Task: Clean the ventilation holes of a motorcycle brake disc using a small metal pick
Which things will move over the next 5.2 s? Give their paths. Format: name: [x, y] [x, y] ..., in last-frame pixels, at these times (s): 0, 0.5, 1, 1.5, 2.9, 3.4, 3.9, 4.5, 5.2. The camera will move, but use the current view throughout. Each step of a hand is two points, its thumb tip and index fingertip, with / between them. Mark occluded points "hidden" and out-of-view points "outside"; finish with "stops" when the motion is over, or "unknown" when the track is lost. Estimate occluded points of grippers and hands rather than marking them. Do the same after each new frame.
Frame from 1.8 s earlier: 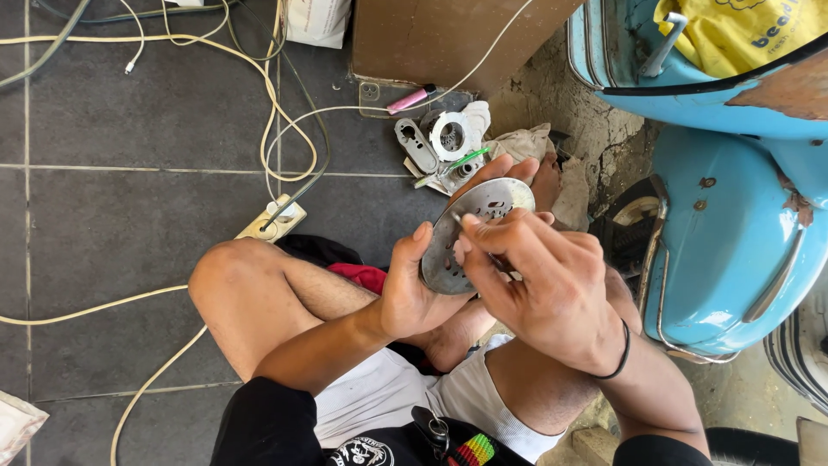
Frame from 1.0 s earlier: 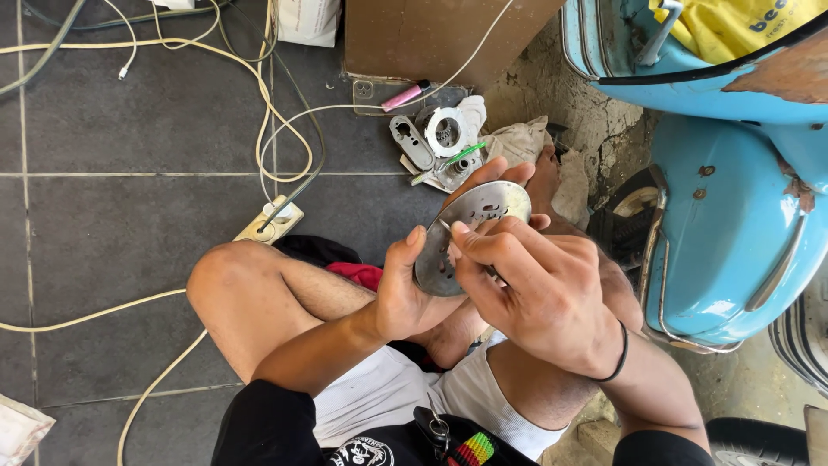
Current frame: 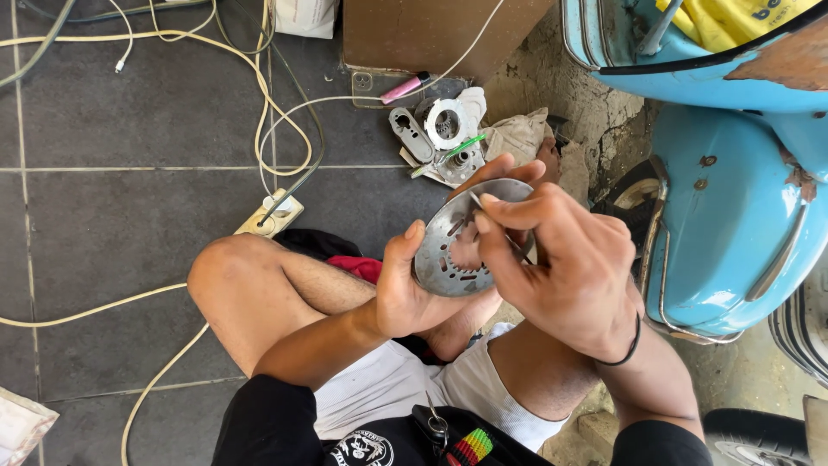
thin metal pick: [505, 236] [577, 227] [540, 247] [529, 261] [494, 286] [501, 285] [502, 281] [499, 288] [509, 274]
left hand: [427, 228]/[508, 163] [417, 214]/[500, 151] [416, 212]/[504, 191] [412, 212]/[494, 173] [428, 240]/[511, 171] [430, 237]/[513, 171] [428, 231]/[500, 191] [430, 241]/[511, 176] [421, 229]/[486, 221]
right hand: [487, 220]/[503, 216] [569, 228]/[599, 212] [518, 242]/[533, 241] [476, 240]/[514, 244] [449, 256]/[496, 283] [457, 251]/[506, 281] [454, 246]/[505, 280] [452, 254]/[497, 286] [466, 239]/[523, 274]

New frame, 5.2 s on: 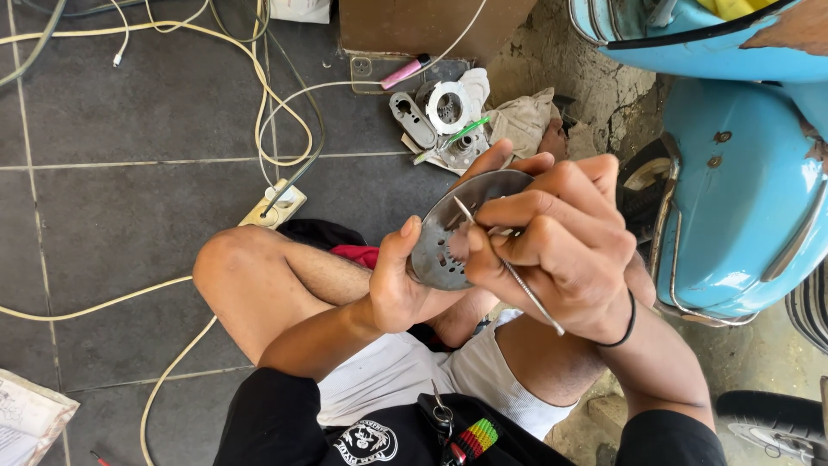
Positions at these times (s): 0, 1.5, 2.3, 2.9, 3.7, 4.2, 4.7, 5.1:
thin metal pick: [507, 265] [500, 275] [500, 264] [491, 277] [487, 279] [491, 281] [499, 279] [503, 285]
left hand: [416, 219]/[484, 210] [414, 228]/[495, 150] [414, 226]/[500, 147] [414, 227]/[502, 151] [413, 231]/[502, 154] [415, 233]/[504, 158] [419, 234]/[506, 156] [422, 233]/[511, 162]
right hand: [462, 230]/[522, 266] [445, 240]/[494, 274] [449, 230]/[506, 269] [441, 243]/[498, 284] [444, 247]/[494, 282] [444, 250]/[503, 285] [445, 249]/[508, 285] [458, 255]/[514, 293]

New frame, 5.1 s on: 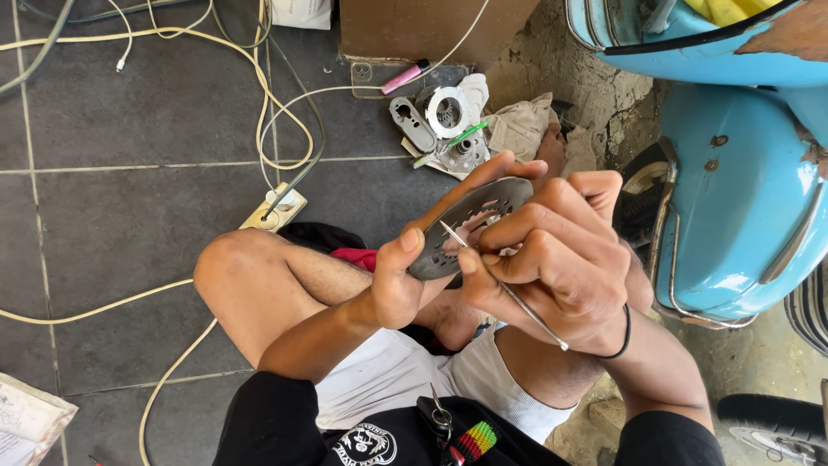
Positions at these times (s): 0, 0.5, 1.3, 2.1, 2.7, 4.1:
perforated metal disc: [471, 229] [471, 236] [468, 226] [468, 227] [476, 220] [470, 201]
thin metal pick: [502, 285] [506, 280] [505, 257] [506, 260] [495, 269] hidden
left hand: [421, 232]/[509, 162] [437, 245]/[527, 179] [410, 219]/[503, 149] [406, 235]/[491, 150] [415, 221]/[477, 142] [398, 196]/[480, 166]
right hand: [457, 254]/[513, 292] [457, 245]/[511, 284] [468, 219]/[517, 261] [463, 222]/[510, 264] [453, 231]/[502, 271] [554, 217]/[589, 243]

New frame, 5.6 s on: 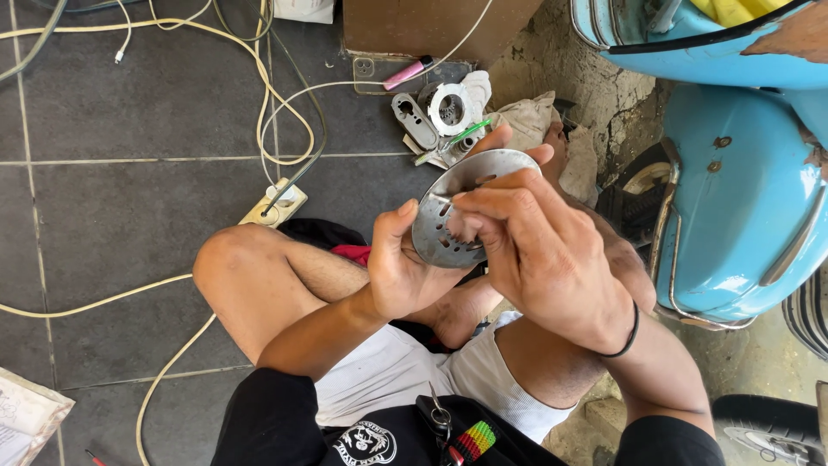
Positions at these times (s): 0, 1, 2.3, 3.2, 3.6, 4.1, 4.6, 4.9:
thin metal pick: [446, 199] [457, 193] [465, 191] [445, 200] hidden hidden hidden hidden
left hand: [410, 206]/[461, 213] [415, 206]/[486, 188] [417, 209]/[476, 206] [418, 208]/[485, 199] [420, 209]/[488, 188] [420, 209]/[488, 196] stops
right hand: [469, 215]/[468, 198] [487, 213]/[483, 194] [487, 210]/[490, 190] [469, 225]/[467, 200] [481, 208]/[472, 185] [478, 214]/[464, 192] [473, 219]/[456, 197] [471, 215]/[458, 191]

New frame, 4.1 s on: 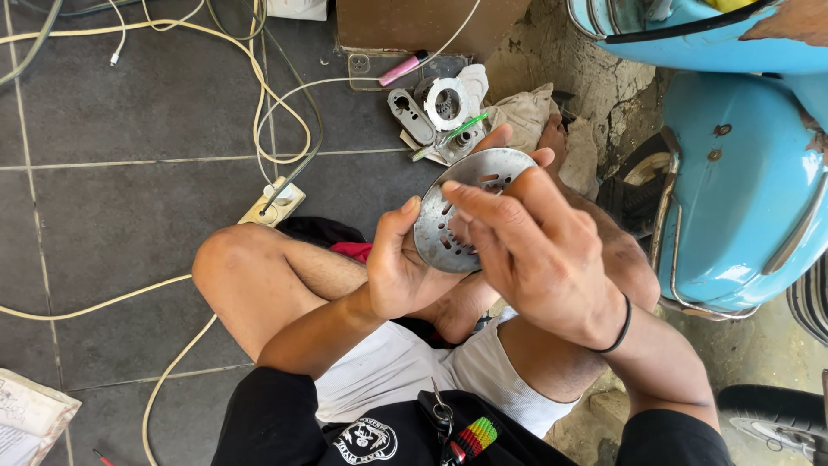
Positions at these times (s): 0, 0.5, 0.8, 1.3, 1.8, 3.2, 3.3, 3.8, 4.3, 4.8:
left hand: [414, 204]/[482, 190] [413, 202]/[481, 191] [415, 201]/[479, 190] [413, 200]/[484, 181] [413, 201]/[481, 182] [368, 183]/[493, 166] [372, 186]/[490, 180] [377, 175]/[516, 156] [375, 185]/[495, 175] [434, 185]/[495, 177]
right hand: [471, 208]/[456, 187] [466, 213]/[447, 191] [464, 209]/[450, 185] [466, 211]/[450, 187] [470, 213]/[454, 190] [467, 208]/[453, 188] [461, 217]/[447, 197] [459, 226]/[440, 206] [468, 215]/[457, 192] [492, 178]/[491, 145]

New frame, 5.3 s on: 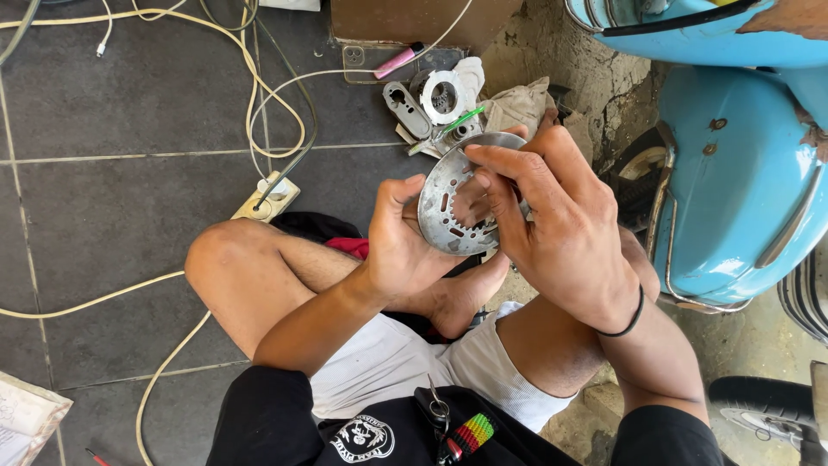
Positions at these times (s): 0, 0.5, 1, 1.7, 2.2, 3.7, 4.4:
left hand: [418, 181]/[484, 162] [419, 187]/[471, 185] [416, 190]/[479, 185] [413, 192]/[457, 207] [414, 194]/[470, 196] [420, 199]/[478, 196] [434, 206]/[500, 137]
right hand: [490, 178]/[479, 149] [476, 188]/[466, 160] [480, 185]/[471, 157] [469, 195]/[462, 173] [470, 197]/[462, 178] [471, 191]/[462, 146] [470, 175]/[507, 173]

